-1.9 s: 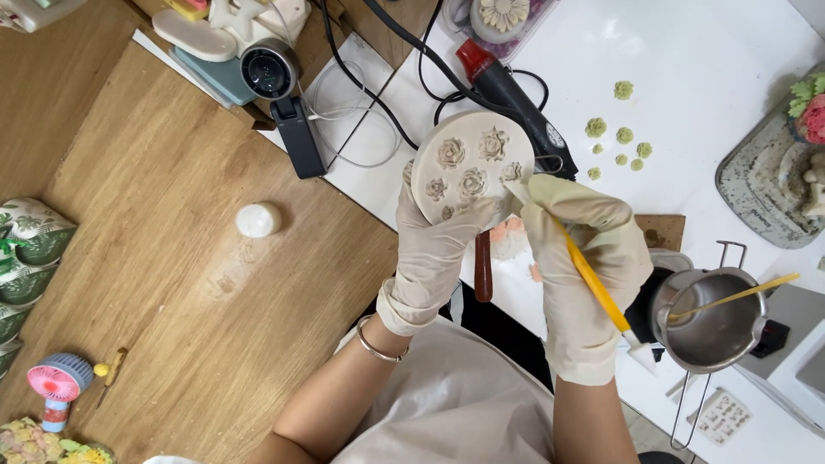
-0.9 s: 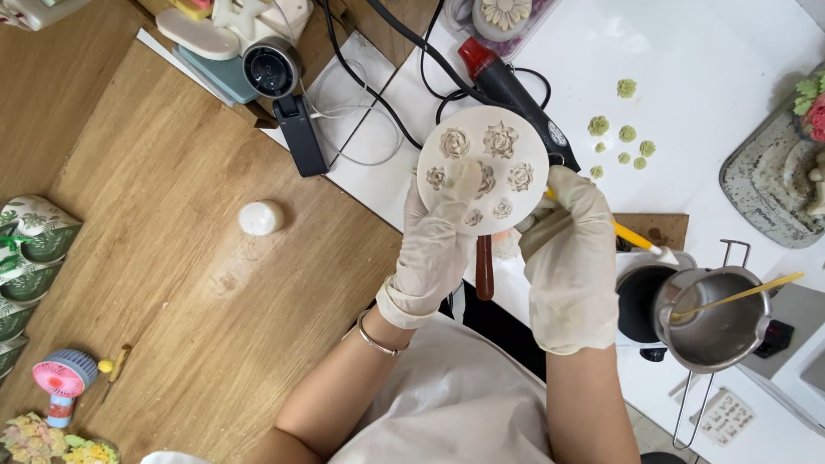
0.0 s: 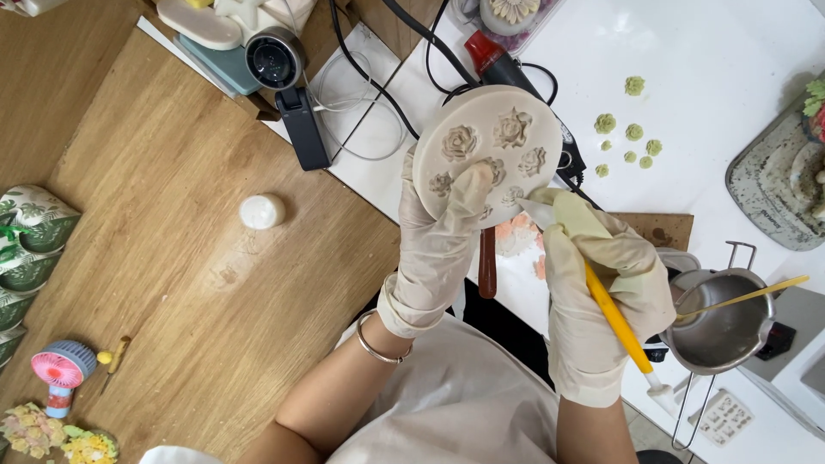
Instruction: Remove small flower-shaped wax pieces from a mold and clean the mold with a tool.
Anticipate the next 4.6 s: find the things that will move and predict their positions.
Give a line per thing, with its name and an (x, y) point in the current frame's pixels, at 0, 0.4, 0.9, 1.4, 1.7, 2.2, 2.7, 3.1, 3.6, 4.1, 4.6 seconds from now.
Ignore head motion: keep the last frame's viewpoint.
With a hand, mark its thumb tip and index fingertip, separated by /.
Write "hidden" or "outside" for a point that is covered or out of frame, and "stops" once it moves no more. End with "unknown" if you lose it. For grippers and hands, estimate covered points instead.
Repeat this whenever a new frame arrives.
round white silicone flower mold: (487, 157) (488, 160) (493, 162) (494, 161) (495, 163) (483, 153) (479, 141) (464, 132) (480, 136) (485, 146) (485, 141)
yellow sculpting tool with white tips: (599, 296) (597, 296) (626, 290) (622, 288) (618, 286) (607, 264) (610, 241) (601, 252) (574, 262) (534, 275) (597, 276)
left hand: (481, 179)/(455, 133) (484, 182)/(458, 142) (494, 190)/(463, 136) (494, 186)/(462, 140) (493, 185)/(461, 136) (482, 166)/(469, 130) (473, 163)/(457, 125) (468, 154)/(440, 120) (465, 160)/(447, 119) (490, 172)/(464, 136) (468, 159)/(457, 122)
right hand: (555, 230)/(577, 232) (549, 232)/(572, 234) (566, 223)/(582, 224) (566, 221)/(581, 226) (562, 218)/(576, 216) (555, 208)/(568, 216) (571, 193)/(576, 202) (549, 192)/(566, 203) (536, 198)/(553, 206) (517, 199)/(523, 190) (565, 204)/(585, 197)

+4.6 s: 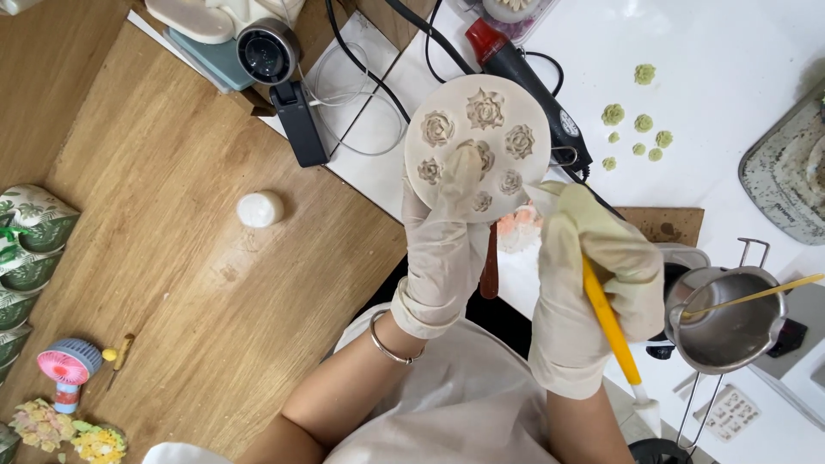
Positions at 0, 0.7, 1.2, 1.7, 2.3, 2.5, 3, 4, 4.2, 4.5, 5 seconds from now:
round white silicone flower mold: (478, 148) (486, 156) (489, 158) (487, 160) (475, 158) (466, 144) (472, 127) (505, 172) (512, 177) stops
yellow sculpting tool with white tips: (594, 294) (569, 307) (567, 306) (561, 303) (532, 288) (584, 280) (648, 297) (556, 288) (537, 291) (567, 288) (613, 294)
left hand: (461, 169)/(450, 127) (471, 168)/(466, 129) (477, 170)/(469, 128) (474, 172)/(465, 129) (471, 170)/(461, 128) (460, 162)/(439, 125) (423, 144)/(450, 97) (488, 183)/(474, 143) (490, 190)/(481, 164) (495, 193)/(485, 169) (487, 175)/(483, 147)
right hand: (561, 217)/(583, 210) (521, 230)/(541, 200) (529, 224)/(552, 207) (528, 220)/(551, 206) (508, 210)/(522, 200) (548, 206)/(565, 197) (605, 229)/(585, 211) (530, 211)/(548, 215) (517, 214)/(534, 219) (539, 220)/(564, 191) (577, 230)/(606, 227)

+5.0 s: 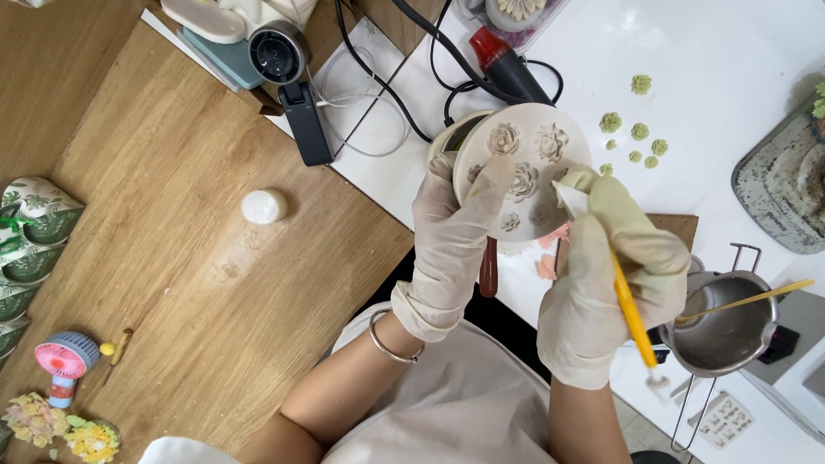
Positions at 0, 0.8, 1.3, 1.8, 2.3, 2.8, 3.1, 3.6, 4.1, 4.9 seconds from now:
round white silicone flower mold: (522, 173) (534, 173) (539, 186) (532, 199) (536, 224) (544, 213) (542, 215) (544, 225) (545, 217) (552, 205)
yellow sculpting tool with white tips: (617, 286) (592, 292) (586, 298) (626, 292) (652, 289) (638, 308) (636, 308) (654, 300) (667, 295) (606, 330)
left hand: (497, 169)/(492, 144) (500, 173)/(501, 144) (484, 175)/(501, 167) (500, 182)/(513, 169) (514, 205)/(527, 189) (507, 195)/(519, 173) (516, 216)/(517, 177) (517, 206)/(528, 186) (516, 198)/(525, 173) (517, 192)/(522, 186)
right hand: (583, 224)/(611, 221) (561, 201)/(575, 185) (559, 212)/(568, 220) (574, 218)/(597, 232) (584, 239)/(614, 251) (581, 238)/(614, 263) (564, 238)/(601, 253) (573, 245)/(605, 241) (605, 245)/(663, 244) (557, 248)/(590, 259)

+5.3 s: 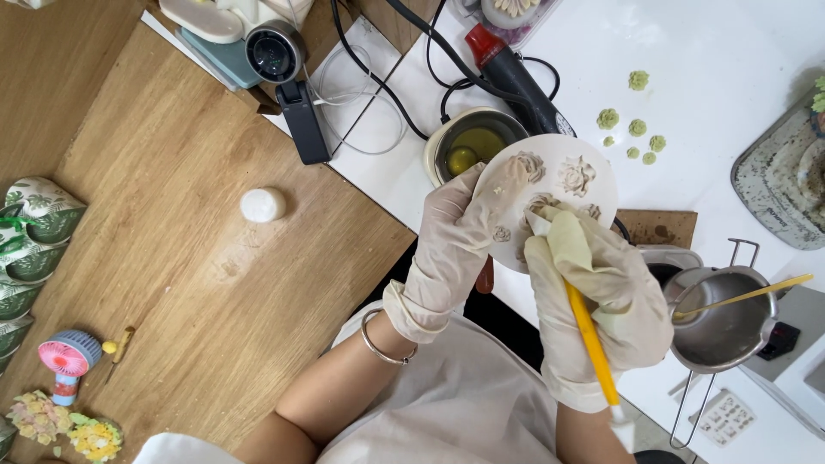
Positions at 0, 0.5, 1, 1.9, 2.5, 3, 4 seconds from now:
round white silicone flower mold: (544, 204) (556, 201) (546, 187) (565, 205) (562, 205) (549, 208) (568, 204)
yellow sculpting tool with white tips: (583, 320) (558, 316) (619, 335) (621, 352) (615, 349) (619, 341) (571, 337)
left hand: (506, 183)/(524, 173) (511, 191)/(526, 175) (501, 189)/(510, 168) (521, 210)/(527, 195) (497, 193)/(525, 197) (504, 198)/(522, 190) (508, 193)/(528, 191)
right hand: (536, 240)/(564, 254) (537, 231)/(558, 226) (567, 248)/(599, 242) (565, 263)/(603, 267) (556, 266)/(593, 277) (552, 258)/(578, 271) (565, 258)/(579, 240)

